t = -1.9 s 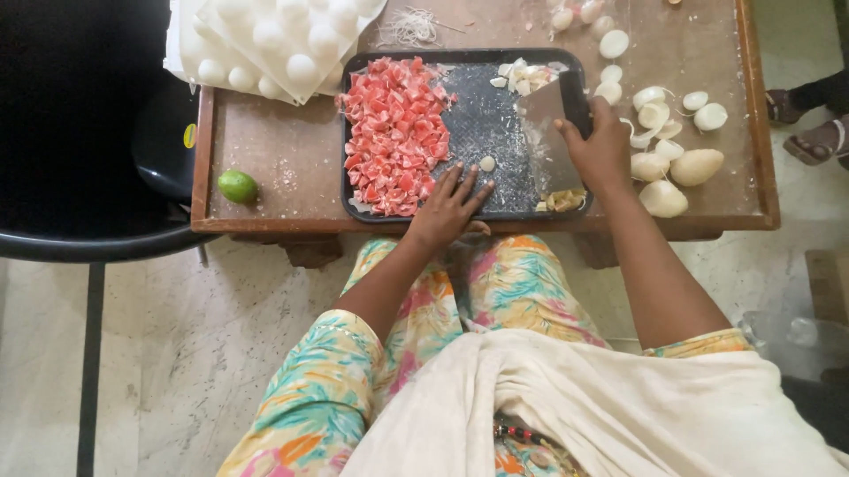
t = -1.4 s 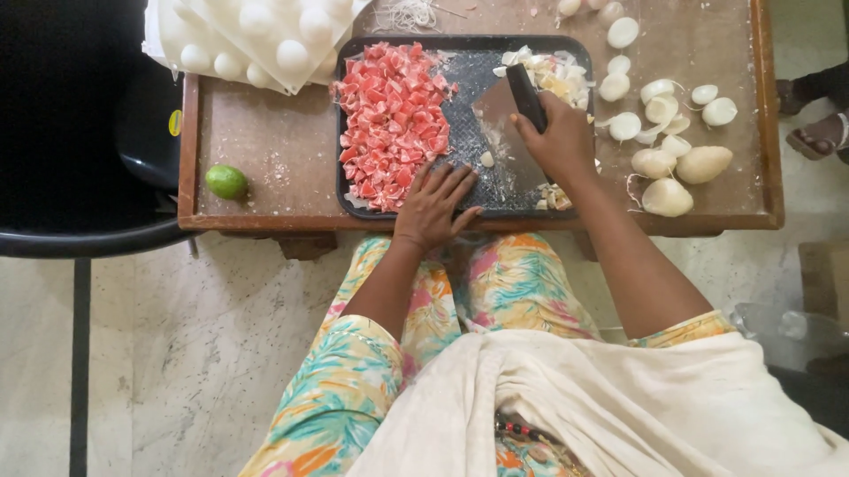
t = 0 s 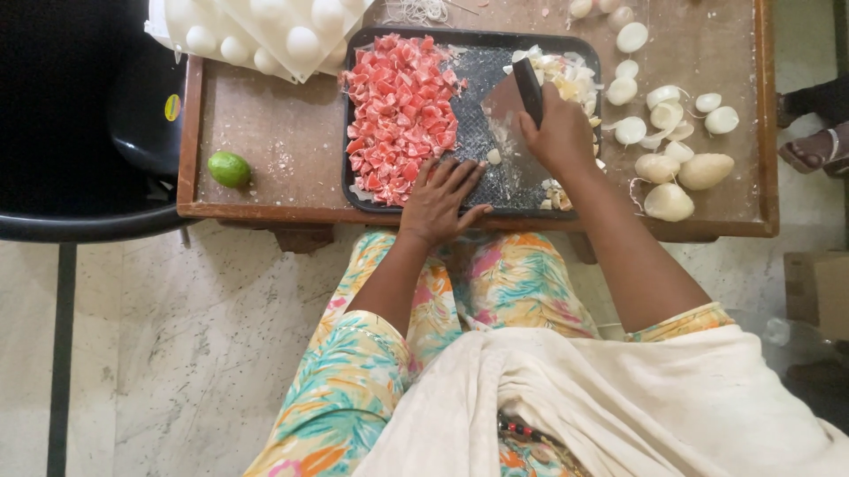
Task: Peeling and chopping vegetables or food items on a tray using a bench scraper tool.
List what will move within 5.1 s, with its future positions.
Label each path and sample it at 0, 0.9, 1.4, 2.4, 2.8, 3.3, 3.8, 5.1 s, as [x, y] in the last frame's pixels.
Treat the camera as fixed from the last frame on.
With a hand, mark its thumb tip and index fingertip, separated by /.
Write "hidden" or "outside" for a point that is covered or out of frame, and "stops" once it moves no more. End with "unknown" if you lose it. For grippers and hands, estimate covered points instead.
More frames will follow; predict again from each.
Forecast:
metal bench scraper with black handle: [515, 117] [492, 113] [492, 110] [531, 112] [501, 145] [505, 142] [503, 147] [487, 152]
left hand: [488, 207]/[480, 162] [443, 180]/[429, 139] [446, 180]/[432, 140] [445, 184]/[437, 146] [446, 185]/[438, 145] [446, 188]/[439, 146] [448, 188]/[441, 147] [460, 181]/[453, 144]
right hand: [521, 114]/[542, 101] [505, 136]/[525, 96] [498, 133]/[517, 103] [542, 118]/[564, 79] [519, 145]/[506, 125] [519, 148]/[513, 127] [520, 147]/[510, 132] [505, 148]/[500, 136]

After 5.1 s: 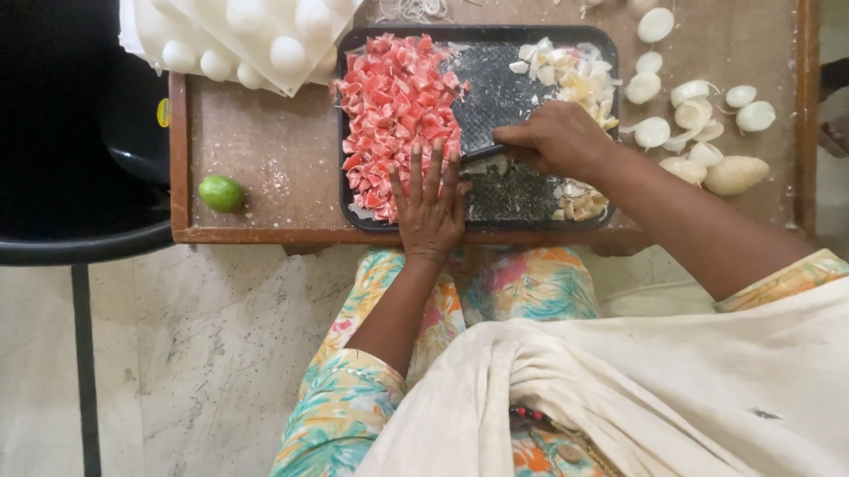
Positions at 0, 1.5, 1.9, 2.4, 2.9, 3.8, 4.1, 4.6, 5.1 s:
metal bench scraper with black handle: [488, 156] [527, 156] [545, 128] [620, 128] [620, 93] [606, 94] stops
white dome-shaped waxy piece: [706, 154] [706, 154] [706, 154] [706, 154] [706, 154] [706, 154] [704, 157] [604, 168] [512, 167]
left hand: [461, 186]/[453, 149] [446, 200]/[434, 154] [446, 200]/[434, 151] [446, 198]/[436, 153] [446, 195]/[438, 151] [446, 190]/[441, 149] [446, 190]/[440, 148] [448, 184]/[444, 142] [449, 177]/[442, 137]
right hand: [507, 151]/[502, 139] [538, 176]/[542, 137] [549, 142]/[569, 128] [615, 131]/[644, 106] [636, 96]/[649, 75] [759, 177]/[756, 147] [712, 177]/[708, 146] [616, 176]/[622, 143] [518, 175]/[517, 154]

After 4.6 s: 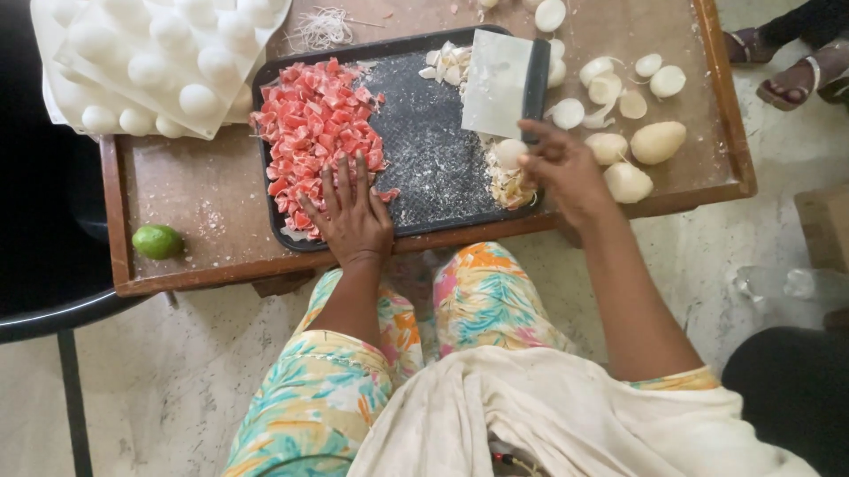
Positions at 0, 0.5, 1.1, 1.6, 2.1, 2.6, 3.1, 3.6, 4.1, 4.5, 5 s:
metal bench scraper with black handle: [504, 85] [504, 85] [488, 73] [494, 76] [517, 60] [542, 125] [467, 119] [425, 107] stops
white dome-shaped waxy piece: [509, 154] [429, 169] [418, 166] [422, 173] [413, 165] [416, 161] stops
left hand: [372, 195]/[358, 156] [371, 188]/[355, 151] [401, 186]/[381, 150] [434, 185]/[411, 155] [421, 175]/[400, 153] [424, 172]/[405, 149] stops
right hand: [519, 159]/[520, 128] [437, 175]/[433, 155] [531, 85]/[554, 68] [513, 78]/[524, 78] [548, 59]/[548, 53] [577, 131]/[569, 122] [484, 117]/[509, 82] [442, 126]/[453, 101] [440, 126]/[452, 101] [440, 127]/[451, 99] [440, 133]/[456, 96]

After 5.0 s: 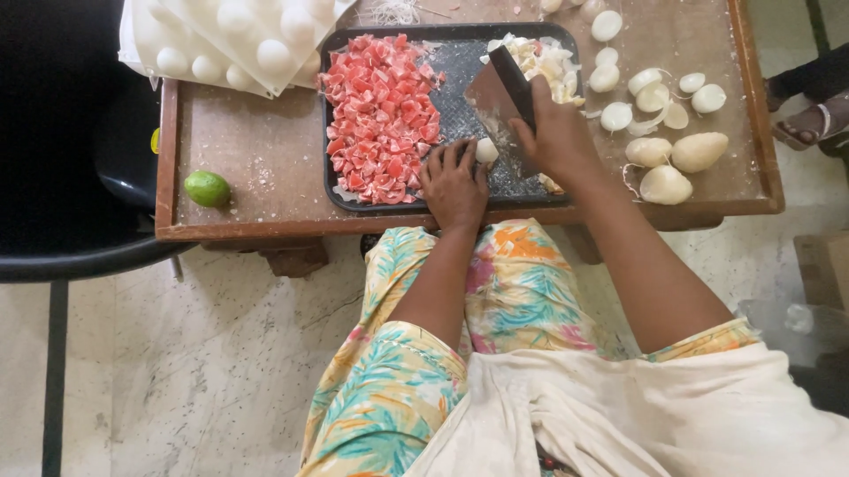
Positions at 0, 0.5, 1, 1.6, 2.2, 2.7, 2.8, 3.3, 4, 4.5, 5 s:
metal bench scraper with black handle: [501, 99] [498, 106] [494, 95] [498, 93] [606, 71] [612, 95] [610, 100] [608, 94] [633, 152] [619, 134] [594, 173]
white dome-shaped waxy piece: [486, 151] [486, 151] [487, 149] [488, 152] [506, 169] [506, 169] [508, 169] [504, 160] [498, 150] [496, 156] [499, 160]
left hand: [487, 165]/[475, 141] [485, 165]/[475, 140] [479, 161]/[475, 141] [478, 160]/[472, 150] [473, 157]/[464, 161] [491, 160]/[474, 159] [509, 162]/[482, 153] [502, 178]/[497, 148] [495, 169]/[497, 135] [493, 168]/[504, 142] [495, 130]/[498, 132]
right hand: [514, 122]/[535, 88] [517, 131]/[533, 86] [510, 119]/[525, 83] [511, 112]/[525, 81] [615, 68]/[648, 46] [620, 97]/[649, 75] [618, 102]/[647, 82] [612, 100]/[645, 81] [642, 155]/[670, 144] [627, 137]/[646, 134] [615, 176]/[621, 167]

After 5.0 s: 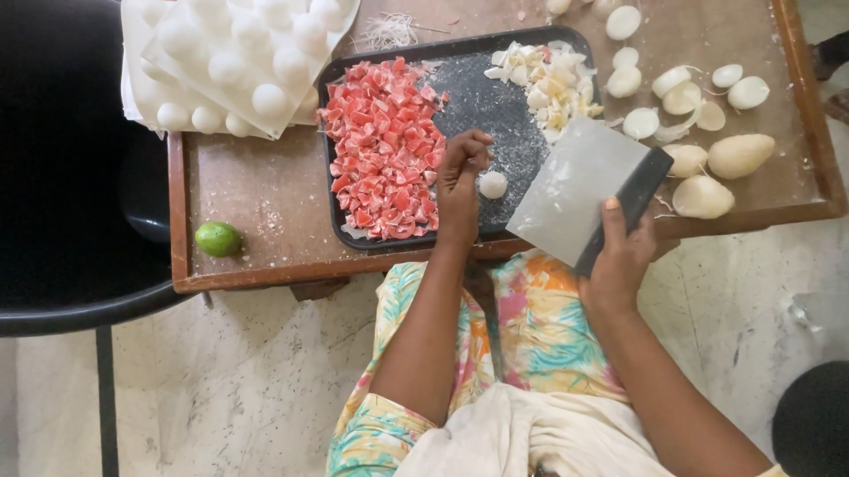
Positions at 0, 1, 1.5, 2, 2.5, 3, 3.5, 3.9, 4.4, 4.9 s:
metal bench scraper with black handle: [589, 196] [573, 190] [571, 188] [568, 191] [584, 169] [504, 138] [525, 146] [497, 131] [497, 126] [491, 133]
white dome-shaped waxy piece: [492, 184] [492, 184] [492, 184] [492, 184] [492, 184] [475, 182] stops
left hand: [481, 157]/[483, 160] [514, 178]/[488, 174] [514, 167]/[490, 178] [481, 131]/[482, 180] [429, 165]/[422, 157] [471, 189]/[462, 176] [471, 187]/[464, 180] stops
right hand: [611, 201]/[619, 187] [597, 191]/[604, 177] [595, 188]/[597, 179] [591, 192]/[593, 181] [583, 177]/[631, 156] [511, 152]/[532, 133] [537, 151]/[556, 125] [508, 148]/[532, 125] [508, 147]/[532, 121] [505, 160]/[532, 123]

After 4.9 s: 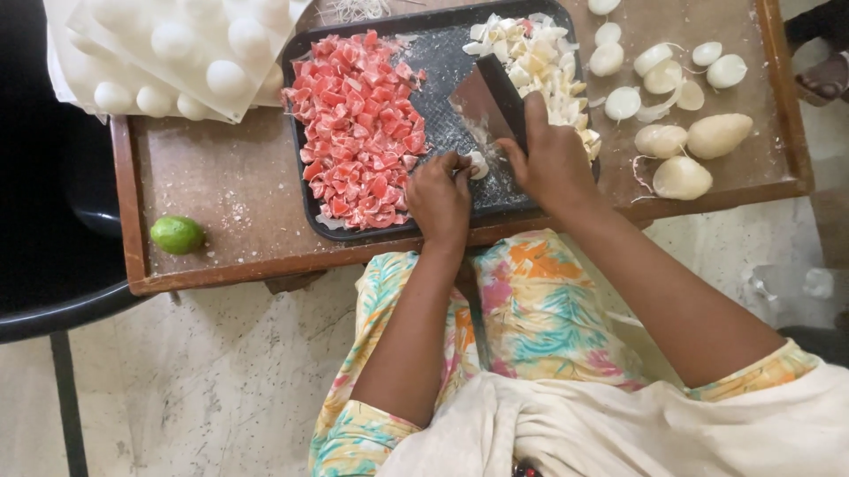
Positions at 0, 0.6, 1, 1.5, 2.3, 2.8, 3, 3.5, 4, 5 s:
metal bench scraper with black handle: [490, 111] [478, 94] [488, 117] [462, 87] [495, 107] [478, 85] [479, 92] [474, 104] [456, 75] [544, 120]
left hand: [468, 167]/[463, 165] [469, 170]/[465, 170] [462, 168]/[462, 166] [468, 169]/[466, 167] [473, 169]/[467, 165] [474, 167]/[466, 164] [472, 163]/[464, 157] [472, 162]/[467, 161] [467, 164]/[459, 154] [483, 175]/[480, 155]
right hand: [504, 140]/[533, 100] [494, 118]/[515, 88] [503, 147]/[526, 110] [477, 117]/[493, 83] [508, 137]/[531, 109] [489, 113]/[506, 81] [489, 124]/[508, 89] [487, 133]/[506, 102] [467, 93]/[483, 70] [553, 131]/[584, 96]

